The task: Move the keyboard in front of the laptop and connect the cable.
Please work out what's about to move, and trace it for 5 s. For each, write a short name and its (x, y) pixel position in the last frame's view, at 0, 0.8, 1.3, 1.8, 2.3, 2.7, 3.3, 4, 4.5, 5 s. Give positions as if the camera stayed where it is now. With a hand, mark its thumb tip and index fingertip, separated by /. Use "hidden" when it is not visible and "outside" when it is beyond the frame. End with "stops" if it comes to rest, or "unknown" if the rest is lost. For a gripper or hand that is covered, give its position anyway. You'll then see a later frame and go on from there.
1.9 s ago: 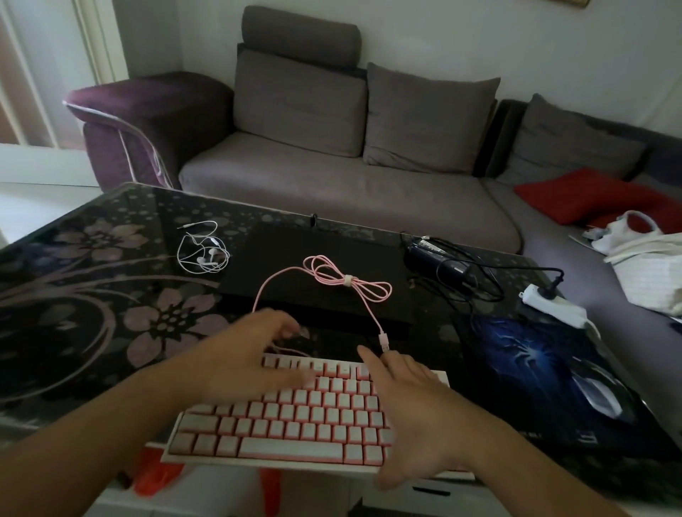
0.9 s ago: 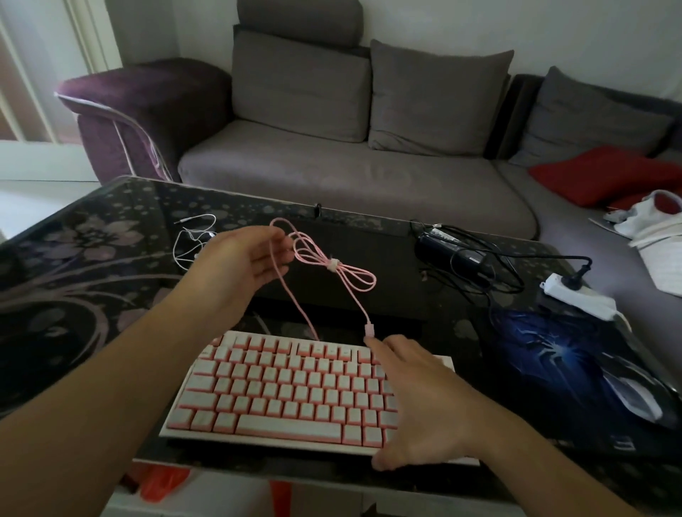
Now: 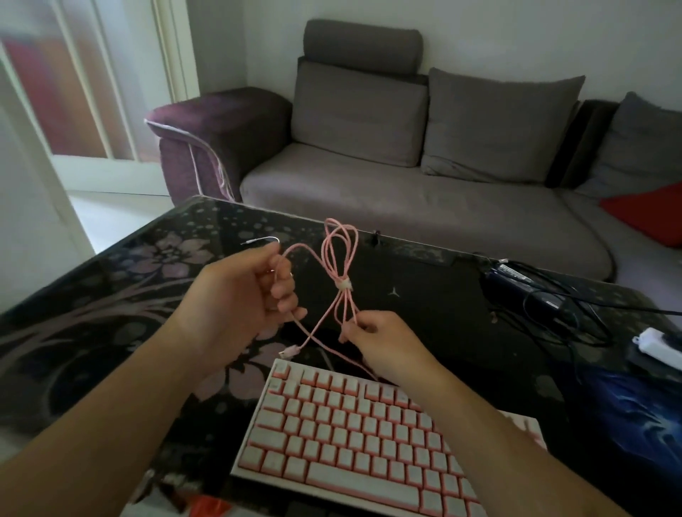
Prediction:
pink keyboard cable: (341, 281) (207, 262) (190, 281) (210, 284) (212, 283) (217, 285) (246, 273) (251, 269) (242, 248) (240, 263)
white wired earphones: (262, 242) (246, 257) (229, 255) (243, 267) (205, 265) (205, 265) (205, 265) (205, 265) (205, 265) (223, 259)
left hand: (293, 253)/(294, 279) (218, 255)/(220, 266) (217, 254)/(217, 261) (230, 248)/(234, 254) (269, 258)/(272, 252) (278, 265)/(278, 260) (297, 257)/(294, 252) (299, 260)/(304, 251) (280, 255)/(291, 243) (200, 247)/(197, 254)
right hand: (343, 322)/(336, 333) (280, 267)/(277, 258) (232, 250)/(226, 243) (270, 252)/(255, 253) (274, 258)/(273, 261) (320, 254)/(325, 243) (324, 254)/(323, 235) stops

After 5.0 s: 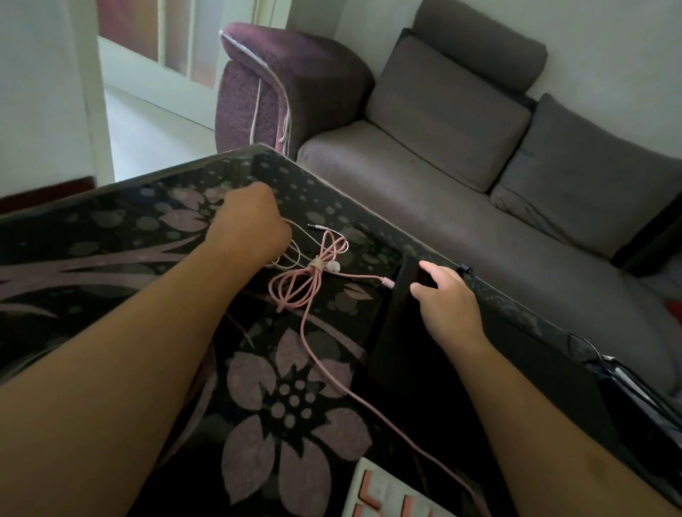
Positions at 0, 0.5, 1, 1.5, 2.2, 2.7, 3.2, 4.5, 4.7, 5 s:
white wired earphones: (292, 245) (365, 142) (519, 431) (548, 479) outside (664, 514) outside outside outside (580, 427)
left hand: (271, 220)/(267, 230) (380, 137)/(380, 138) (505, 316)/(497, 317) (556, 386)/(556, 385) outside/(629, 351) outside (579, 336)/(554, 354) (623, 499)/outside outside (537, 374)/(529, 384)
right hand: (418, 286)/(423, 258) (416, 302)/(420, 254) (574, 392)/(555, 406) outside outside outside outside outside outside/(596, 457) outside

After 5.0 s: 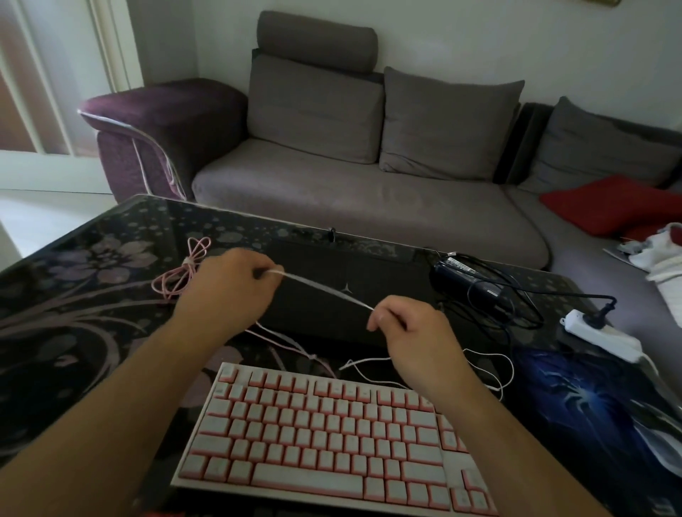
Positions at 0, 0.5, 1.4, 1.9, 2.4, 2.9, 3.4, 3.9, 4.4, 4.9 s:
white wired earphones: (330, 292) (294, 289) (271, 282) (249, 312) (229, 321) (227, 314) (269, 318) (285, 322) stops
left hand: (286, 272)/(288, 279) (230, 254)/(245, 247) (223, 273)/(240, 280) (232, 307)/(244, 235) (195, 252)/(199, 270) (208, 251)/(213, 258) (233, 270)/(237, 263) (239, 269)/(247, 260) (241, 268)/(247, 262) (247, 269)/(251, 258)
right hand: (379, 312)/(366, 327) (344, 313)/(333, 324) (295, 296)/(284, 302) (267, 301)/(254, 302) (231, 250)/(223, 260) (229, 237)/(221, 246) (291, 264)/(279, 268) (289, 265)/(276, 268) (287, 269)/(273, 272) (280, 272)/(266, 276)

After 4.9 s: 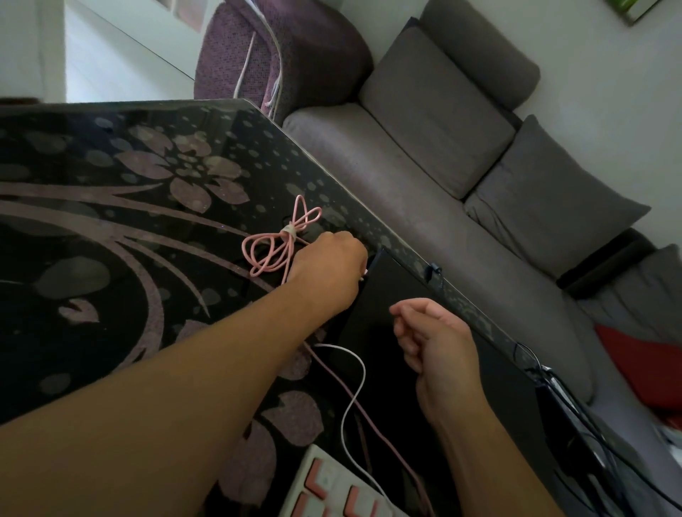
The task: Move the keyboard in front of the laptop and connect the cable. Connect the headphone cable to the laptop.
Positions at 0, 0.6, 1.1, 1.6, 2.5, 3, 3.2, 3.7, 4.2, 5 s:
white and pink keyboard: (336, 490) (336, 490) (336, 490) (336, 490) (336, 490) outside outside outside outside outside
white wired earphones: (360, 375) (377, 455) (539, 486) (565, 516) (561, 507) (507, 463) (517, 471) (485, 453) outside outside
left hand: (349, 276)/(360, 264) (419, 314)/(440, 332) (384, 337)/(367, 359) (369, 337)/(366, 325) (439, 448)/(468, 456) outside outside outside (411, 444)/(432, 428) (456, 488)/(460, 489)
right hand: (402, 314)/(387, 312) (355, 391)/(357, 386) outside outside outside outside outside outside outside outside

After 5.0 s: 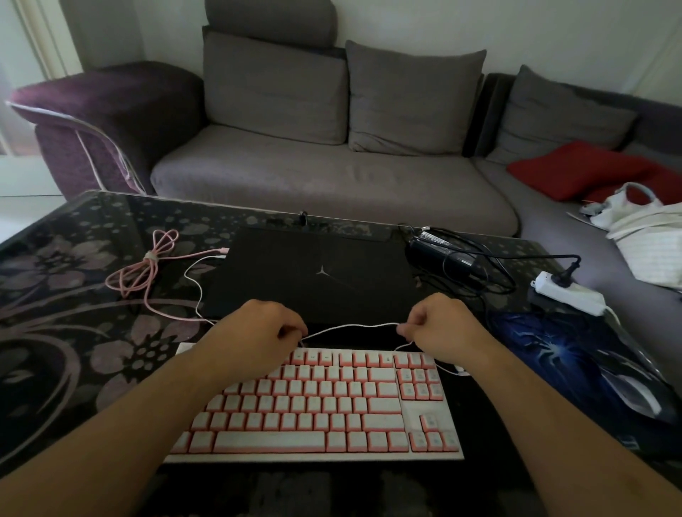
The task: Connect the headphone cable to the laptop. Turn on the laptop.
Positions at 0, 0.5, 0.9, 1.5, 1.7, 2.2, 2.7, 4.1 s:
white wired earphones: (352, 326) (362, 327) (371, 341) (489, 348) stops
black laptop: (322, 274) (322, 274) (322, 274) (322, 274) (321, 275) (322, 270) (318, 257) (324, 239)
left hand: (300, 331)/(314, 331) (316, 326)/(300, 354) (319, 330)/(303, 353) (268, 322)/(275, 287) (288, 319)/(296, 287) (331, 322)/(334, 335) (334, 322)/(322, 336) (343, 312)/(321, 321)
right hand: (398, 324)/(404, 337) (418, 308)/(419, 330) (432, 335)/(435, 344) (382, 327)/(385, 278) (338, 322)/(339, 273) (341, 313)/(334, 290) (357, 204)/(355, 203) (345, 178)/(352, 108)

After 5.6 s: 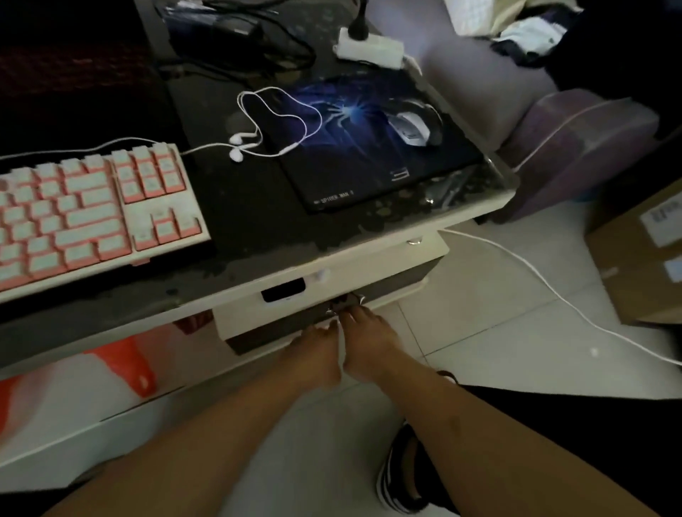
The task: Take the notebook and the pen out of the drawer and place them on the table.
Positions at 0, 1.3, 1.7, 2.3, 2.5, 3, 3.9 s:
table drawer: (339, 307) (322, 317) stops
spiral notebook with apple cover: hidden (383, 373) (430, 374) (365, 203) (360, 210) (333, 173) (326, 169)
slim red and clear pen: hidden (362, 308) (362, 308) (362, 308) (362, 308) (362, 308) (373, 318)
left hand: (328, 364)/(333, 326) (356, 364)/(363, 363) (389, 354)/(396, 386) (318, 186)/(345, 214) (318, 204)/(331, 228) (291, 181)/(275, 172) (325, 353)/(339, 352)
right hand: (346, 357)/(340, 311) (375, 337)/(396, 358) (421, 365)/(433, 392) (417, 196)/(402, 202) (408, 175)/(399, 190) (406, 186)/(395, 179) (370, 347)/(386, 331)

